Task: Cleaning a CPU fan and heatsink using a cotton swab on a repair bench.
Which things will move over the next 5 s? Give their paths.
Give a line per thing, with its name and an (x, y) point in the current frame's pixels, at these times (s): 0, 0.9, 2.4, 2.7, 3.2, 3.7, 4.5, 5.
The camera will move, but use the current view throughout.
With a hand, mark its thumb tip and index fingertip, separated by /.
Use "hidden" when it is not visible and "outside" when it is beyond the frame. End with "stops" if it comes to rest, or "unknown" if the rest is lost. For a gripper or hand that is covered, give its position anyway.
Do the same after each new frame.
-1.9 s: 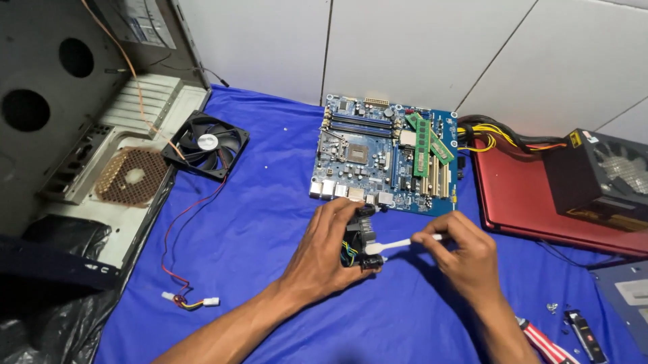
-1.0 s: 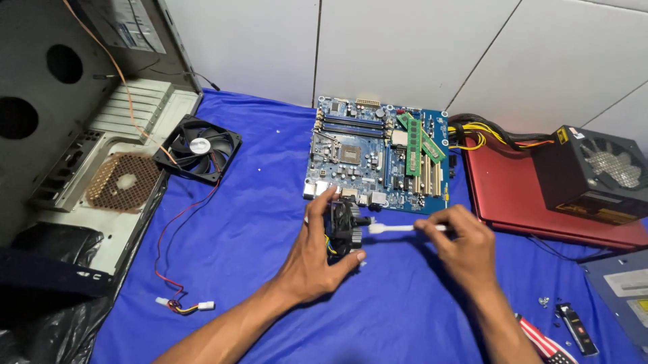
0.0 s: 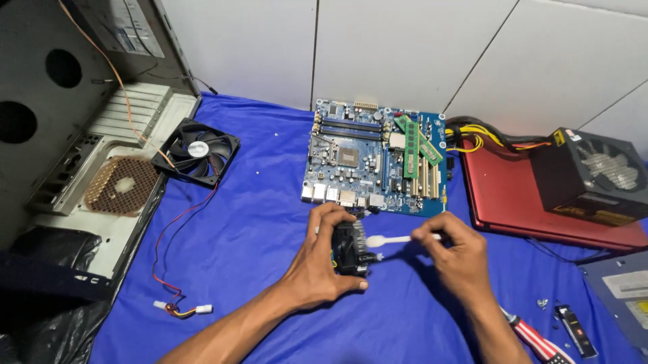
black CPU cooler fan with heatsink: (350, 248) (352, 242) (345, 241) (342, 240) (341, 230) (351, 240) (355, 245) (355, 248)
white and pink toothbrush: (405, 239) (408, 229) (408, 235) (412, 227) (413, 229) (391, 244) (408, 233) (425, 232)
left hand: (369, 286)/(352, 218) (367, 273)/(354, 211) (329, 257)/(356, 228) (356, 266)/(350, 219) (354, 261)/(332, 200) (351, 269)/(351, 207) (355, 271)/(355, 212) (350, 274)/(355, 215)
right hand: (415, 231)/(419, 237) (420, 224)/(427, 231) (419, 228)/(428, 233) (423, 221)/(430, 227) (431, 220)/(431, 229) (400, 237)/(411, 239) (418, 227)/(427, 232) (435, 226)/(444, 233)

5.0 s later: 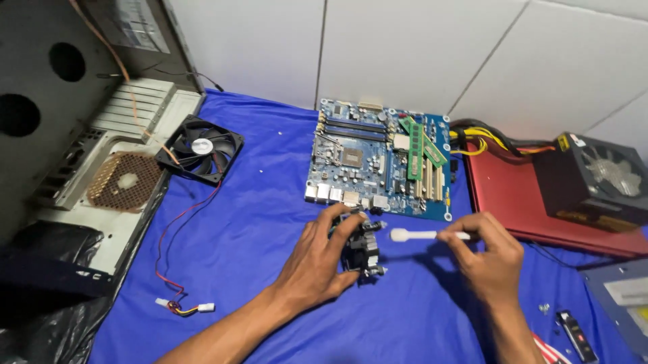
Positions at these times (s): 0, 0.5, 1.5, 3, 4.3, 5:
white and pink toothbrush: (430, 235) (403, 243) (409, 248) (404, 243) (423, 234) (413, 217)
left hand: (354, 275)/(361, 216) (355, 275)/(364, 215) (341, 272)/(365, 221) (354, 268)/(365, 210) (356, 269)/(354, 202) (357, 267)/(355, 202)
right hand: (441, 228)/(449, 236) (412, 239)/(427, 240) (416, 243)/(426, 243) (411, 237)/(419, 237) (428, 231)/(434, 233) (423, 216)/(433, 221)

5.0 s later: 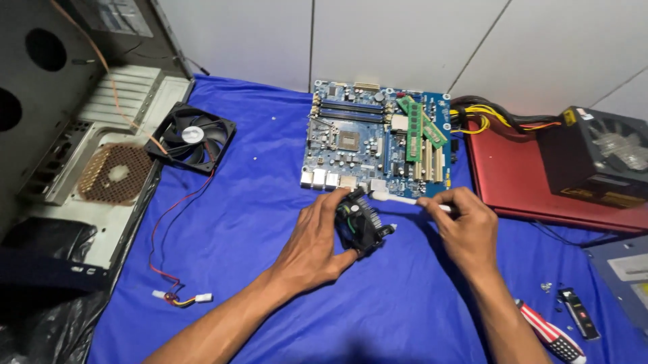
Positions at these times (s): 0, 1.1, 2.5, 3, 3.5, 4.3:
black CPU cooler fan with heatsink: (359, 223) (366, 238) (346, 245) stops
white and pink toothbrush: (411, 201) (405, 215) (354, 294) stops
left hand: (354, 254)/(349, 187) (365, 271)/(366, 211) (328, 231)/(330, 229) (331, 237)/(330, 229) (330, 243)/(324, 233) (331, 240)/(327, 236)
right hand: (422, 199)/(431, 205) (393, 224)/(386, 216) (345, 272)/(364, 209) (345, 272)/(362, 211) stops

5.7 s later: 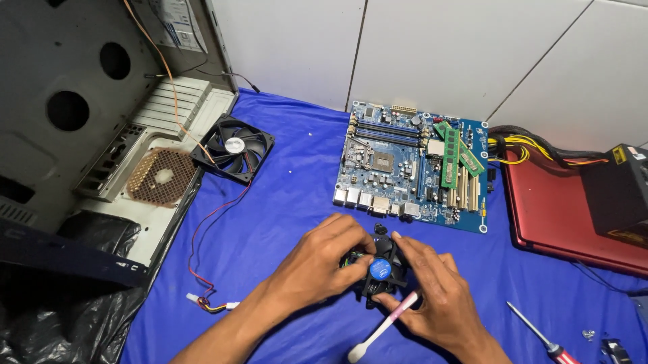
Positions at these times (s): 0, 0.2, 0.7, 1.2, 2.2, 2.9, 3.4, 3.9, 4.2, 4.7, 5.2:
white and pink toothbrush: (385, 326) (385, 324) (384, 324) (385, 325) (383, 329) (393, 310) stops
left hand: (367, 258)/(365, 252) (376, 262)/(366, 253) (364, 257)/(361, 250) (372, 258)/(361, 252) (373, 263)/(357, 256) (346, 255)/(368, 236) (361, 271)/(355, 242) (337, 240)/(346, 235) (340, 238)/(348, 238) (344, 240)/(349, 240) (340, 240)/(337, 239)

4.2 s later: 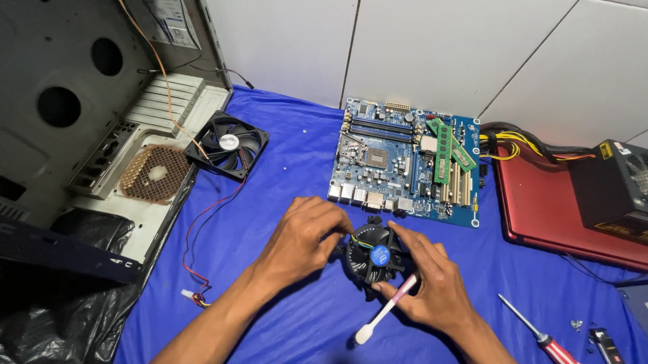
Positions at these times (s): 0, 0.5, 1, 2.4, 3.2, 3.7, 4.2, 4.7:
black CPU cooler fan with heatsink: (376, 257) (375, 258) (375, 258) (372, 262) (361, 260) (355, 260) stops
white and pink toothbrush: (387, 307) (387, 308) (387, 308) (380, 316) (371, 315) (365, 318) (366, 317) (370, 309)
left hand: (335, 233)/(343, 233) (340, 235)/(345, 235) (335, 235)/(333, 234) (353, 258)/(353, 252) (345, 256)/(340, 245) (340, 261)/(336, 243) (344, 252)/(335, 245) (334, 257)/(338, 244)
right hand: (374, 287)/(392, 226) (374, 287)/(391, 226) (375, 286)/(391, 226) (370, 288)/(385, 232) (364, 287)/(376, 234) (359, 288)/(369, 236) (360, 286)/(371, 234) (364, 284)/(370, 232)

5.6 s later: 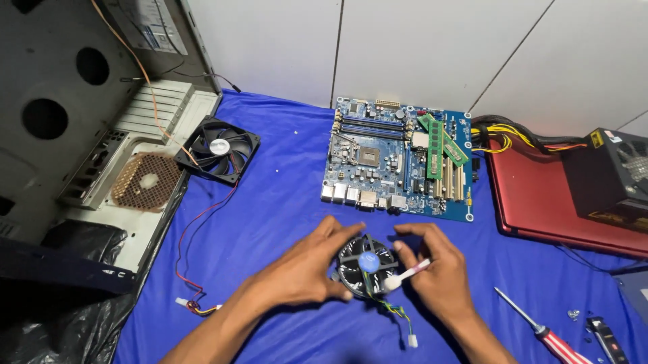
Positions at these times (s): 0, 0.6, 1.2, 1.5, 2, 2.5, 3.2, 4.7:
black CPU cooler fan with heatsink: (367, 265) (367, 248) (376, 251) (372, 247) (375, 248) (377, 249) (364, 244) (369, 248)
white and pink toothbrush: (408, 273) (402, 318) (391, 318) (404, 310) (407, 298) (407, 283) (421, 227) (375, 289)
left hand: (353, 302)/(363, 224) (363, 274)/(357, 220) (365, 280)/(370, 231) (361, 275)/(361, 222) (363, 276)/(366, 225) (363, 277)/(370, 231) (376, 276)/(347, 223) (380, 276)/(351, 224)
right hand: (395, 245)/(396, 231) (385, 269)/(390, 265) (385, 272)/(393, 273) (388, 270)/(394, 265) (388, 267)/(392, 269) (383, 269)/(395, 265) (437, 235)/(434, 229) (394, 276)/(383, 254)

